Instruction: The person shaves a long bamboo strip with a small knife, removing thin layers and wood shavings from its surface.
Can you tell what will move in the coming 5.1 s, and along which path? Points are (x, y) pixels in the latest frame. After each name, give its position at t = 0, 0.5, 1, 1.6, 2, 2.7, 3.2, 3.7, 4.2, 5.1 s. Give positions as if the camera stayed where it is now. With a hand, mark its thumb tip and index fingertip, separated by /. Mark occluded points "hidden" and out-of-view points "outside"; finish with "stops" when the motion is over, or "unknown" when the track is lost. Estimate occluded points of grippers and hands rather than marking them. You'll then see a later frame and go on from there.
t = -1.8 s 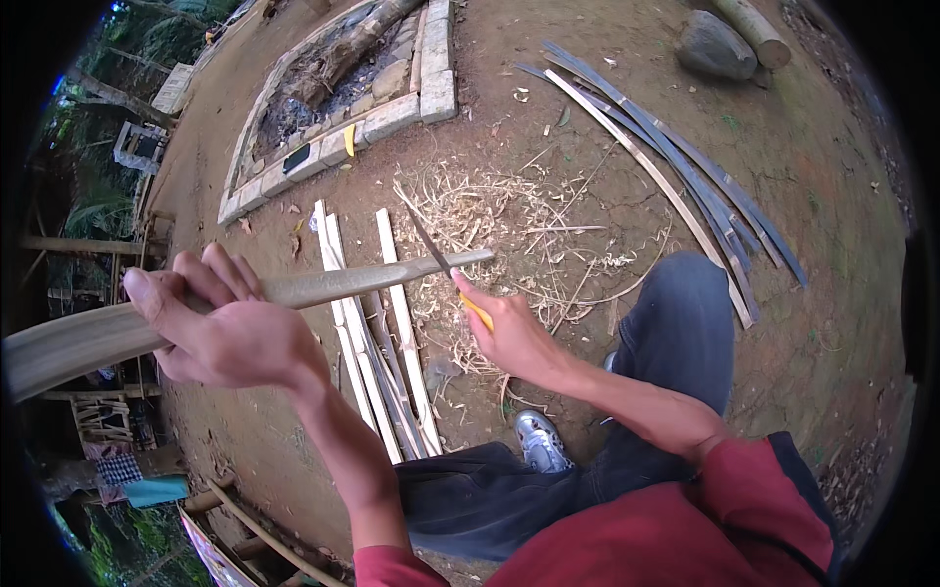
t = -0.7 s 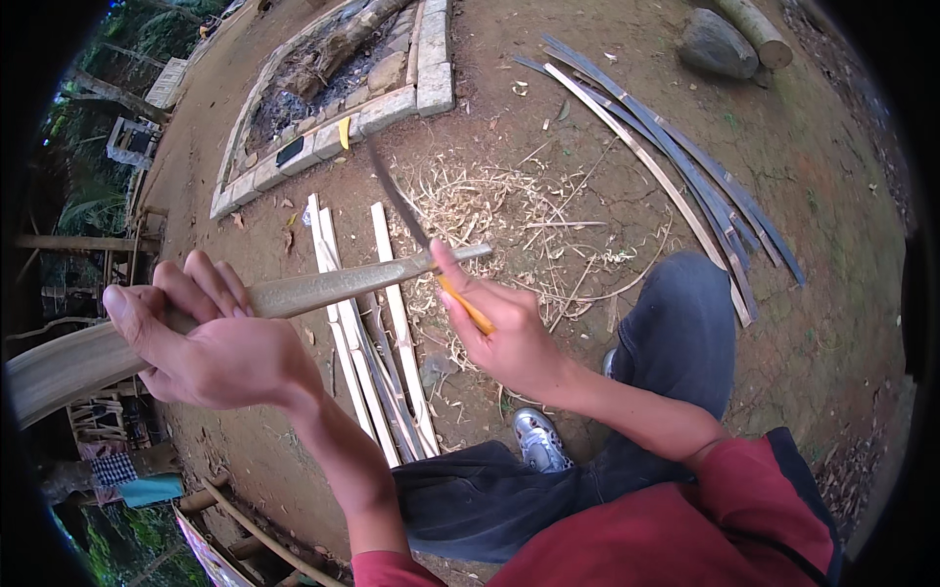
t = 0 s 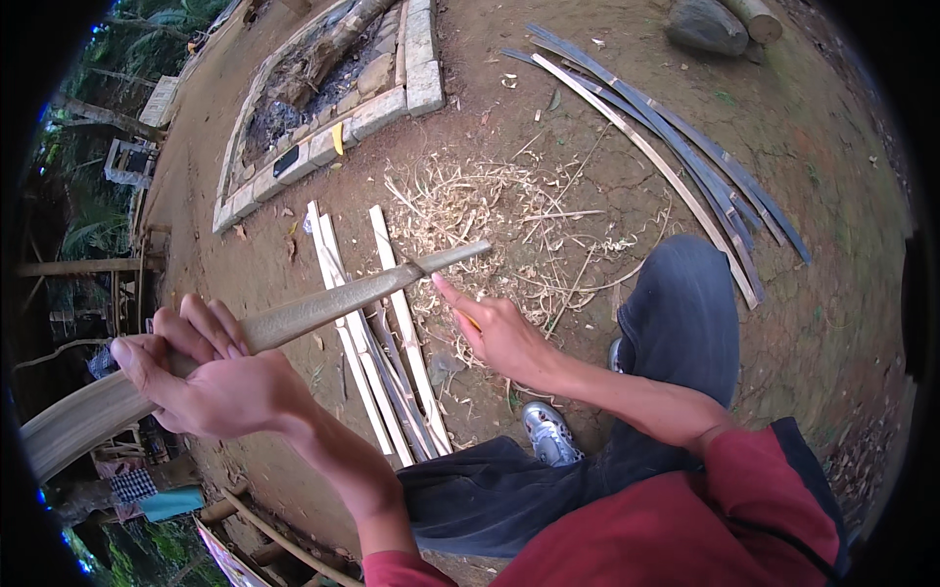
long bamboo strip: (308, 313) (308, 310) (313, 313) (319, 316) (313, 310) (287, 315) (301, 311) (301, 315) (301, 316) (287, 324)
yellow-handled knife: (435, 282) (429, 245) (439, 285) (437, 284) (439, 278) (453, 270) (437, 276) (433, 275) (450, 252) (450, 272)
left hand: (118, 344)/(173, 374) (118, 336)/(166, 364) (118, 336)/(176, 370) (127, 339)/(166, 353) (119, 347)/(171, 375) (126, 331)/(165, 339) (125, 331)/(168, 351) (126, 330)/(177, 363) (130, 322)/(185, 371) (125, 319)/(186, 365)
right hand: (456, 313)/(438, 266) (458, 297)/(449, 240) (457, 324)/(437, 270) (456, 315)/(436, 264) (464, 314)/(446, 267) (476, 308)/(467, 259) (466, 312)/(441, 262) (464, 315)/(443, 264) (469, 304)/(454, 251) (474, 305)/(456, 266)

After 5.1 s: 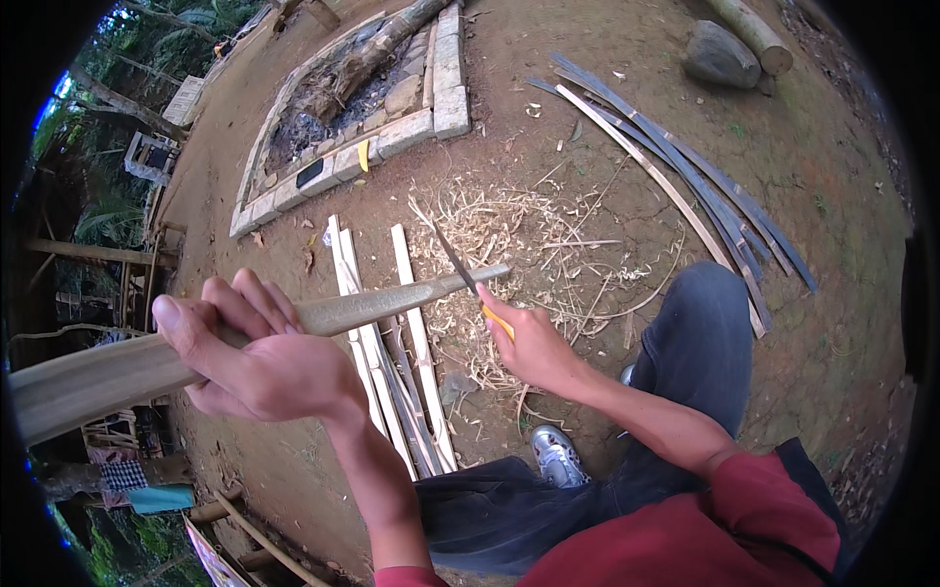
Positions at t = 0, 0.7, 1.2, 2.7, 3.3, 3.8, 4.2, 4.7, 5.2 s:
long bamboo strip: (338, 314) (359, 303) (339, 311) (331, 320) (305, 292) (301, 304) (291, 308) (254, 309) (172, 284)
yellow-handled knife: (476, 291) (475, 291) (480, 286) (481, 255) (516, 271) (506, 285) (500, 314) (488, 309) (469, 255)
left hand: (167, 287)/(226, 344) (162, 298)/(197, 323) (169, 292)/(216, 332) (168, 294)/(231, 342) (151, 287)/(175, 317) (160, 311)/(182, 339) (160, 305)/(182, 329) (166, 299)/(189, 309) (182, 257)/(203, 267)
right hand: (497, 324)/(482, 285) (492, 326)/(480, 290) (504, 322)/(490, 278) (498, 302)/(483, 262) (526, 300)/(533, 283) (524, 311)/(525, 290) (519, 332)/(514, 310) (507, 334)/(497, 302) (484, 268)/(477, 247)

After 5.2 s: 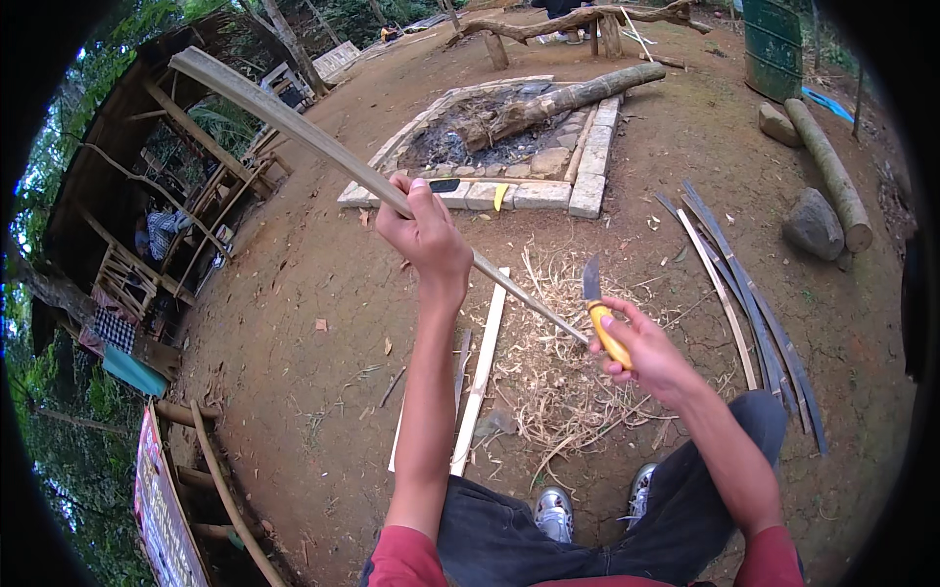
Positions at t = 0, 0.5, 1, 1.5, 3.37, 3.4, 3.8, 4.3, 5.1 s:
long bamboo strip: (389, 191) (377, 194) (387, 183) (390, 187) (402, 292) (402, 291) (418, 284) (405, 295) (401, 287)
yellow-handled knife: (596, 307) (618, 296) (613, 306) (602, 321) (625, 308) (628, 307) (612, 326) (606, 342) (604, 369)
left hand: (413, 178)/(427, 198) (408, 183)/(419, 207) (422, 178)/(438, 201) (427, 179)/(441, 208) (308, 245)/(319, 251) (307, 245)/(318, 251) (311, 226)/(321, 236) (263, 234)/(266, 253) (246, 239)/(248, 263)
right hand: (607, 319)/(601, 304) (628, 305)/(619, 300) (622, 320)/(616, 314) (608, 348)/(606, 325) (633, 332)/(636, 311) (636, 330)/(639, 309) (623, 351)/(624, 332) (621, 366)/(622, 353) (623, 386)/(623, 376)

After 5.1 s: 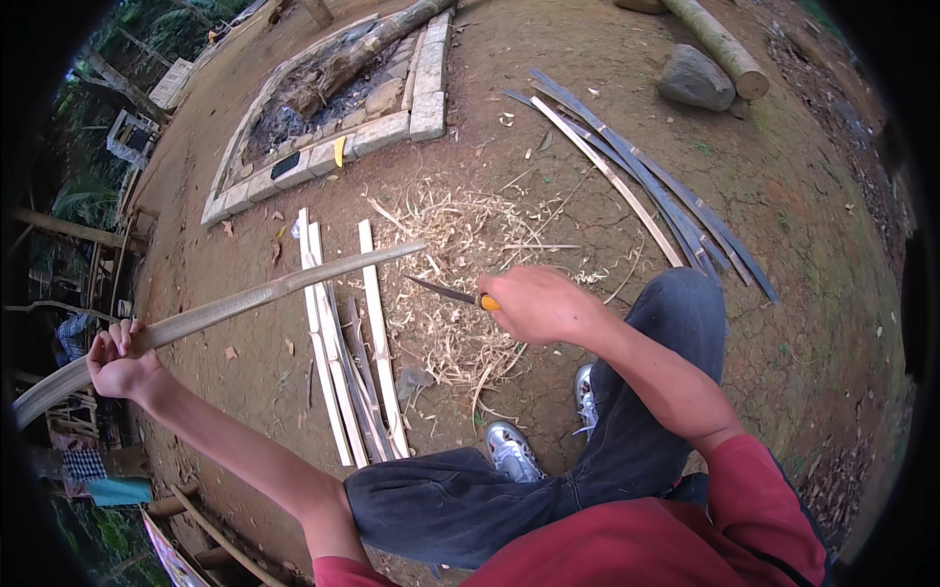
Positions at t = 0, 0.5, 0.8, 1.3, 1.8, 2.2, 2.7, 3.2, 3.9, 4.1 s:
long bamboo strip: (242, 301) (250, 307) (249, 306) (245, 305) (222, 307) (219, 304) (234, 300) (240, 301) (249, 303) (258, 302)
yellow-handled knife: (474, 299) (489, 323) (478, 316) (494, 324) (496, 323) (499, 325) (439, 295) (404, 314) (398, 324) (389, 319)
left hand: (97, 336)/(109, 356) (100, 321)/(111, 344) (109, 308)/(120, 330) (120, 291)/(133, 308) (112, 318)/(144, 299) (112, 313)/(145, 294) (109, 284)/(145, 286) (108, 277)/(142, 285) (111, 278)/(140, 294) (116, 273)/(140, 299)
right hand: (502, 311)/(500, 298) (522, 327)/(515, 320) (512, 322)/(501, 309) (523, 329)/(513, 317) (525, 328)/(518, 319) (526, 326)/(521, 318) (470, 311)/(445, 284) (429, 331)/(403, 298) (423, 355)/(405, 326) (415, 354)/(395, 323)

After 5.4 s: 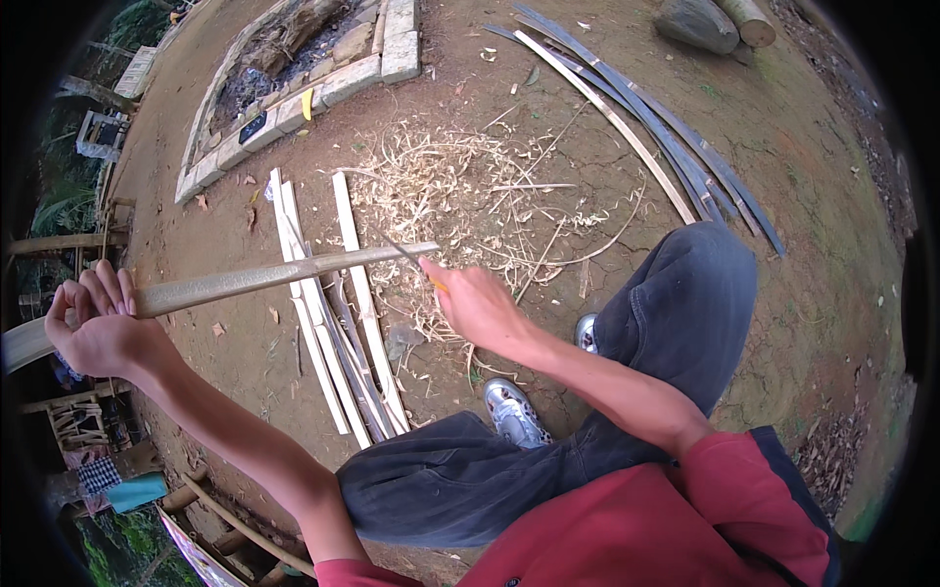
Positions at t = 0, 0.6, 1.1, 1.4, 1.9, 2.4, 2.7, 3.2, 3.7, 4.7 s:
long bamboo strip: (228, 283) (223, 280) (189, 270) (170, 266) (215, 263) (227, 261) (210, 265) (189, 278) (200, 305) (216, 299)
yellow-handled knife: (420, 267) (605, 221) (587, 222) (587, 219) (585, 222) (594, 222) (574, 202) (412, 166) (423, 279) (395, 289)
left hand: (59, 277)/(78, 300) (64, 278)/(81, 302) (66, 244)/(90, 257) (67, 225)/(100, 260) (64, 244)/(84, 266) (68, 264)/(74, 241) (57, 240)/(76, 250) (66, 253)/(88, 274) (63, 301)/(87, 333) (56, 294)/(77, 327)
right hand: (444, 292)/(424, 257) (614, 232)/(617, 216) (559, 246)/(559, 240) (568, 238)/(575, 239) (584, 239)/(583, 243) (604, 238)/(614, 224) (583, 201)/(597, 222) (418, 188)/(441, 189) (432, 303)/(439, 279) (411, 318)/(410, 290)

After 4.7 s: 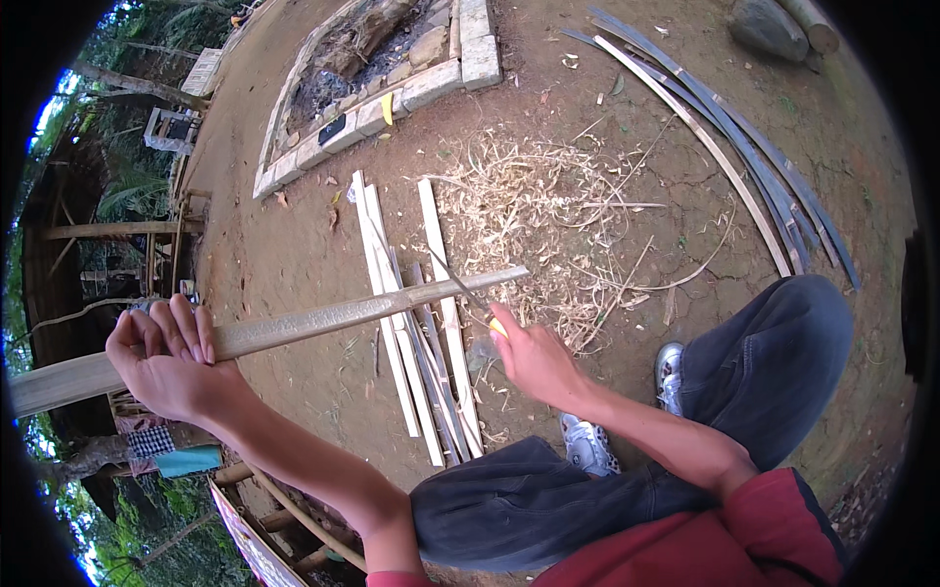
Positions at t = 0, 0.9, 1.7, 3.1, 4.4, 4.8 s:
long bamboo strip: (301, 324) (290, 325) (278, 318) (279, 332) (294, 359) (288, 367)
yellow-handled knife: (483, 310) (438, 344) (447, 325) (415, 315) (477, 306) (494, 304)
left hand: (124, 315)/(149, 349) (137, 331)/(156, 350) (124, 310)/(156, 322) (112, 388)/(162, 354) (125, 440)/(173, 390) (129, 448)/(177, 394)
right hand: (498, 340)/(498, 311) (465, 371)/(453, 341) (465, 350)/(476, 336) (476, 339)/(431, 292) (500, 345)/(476, 305) (517, 340)/(497, 300)

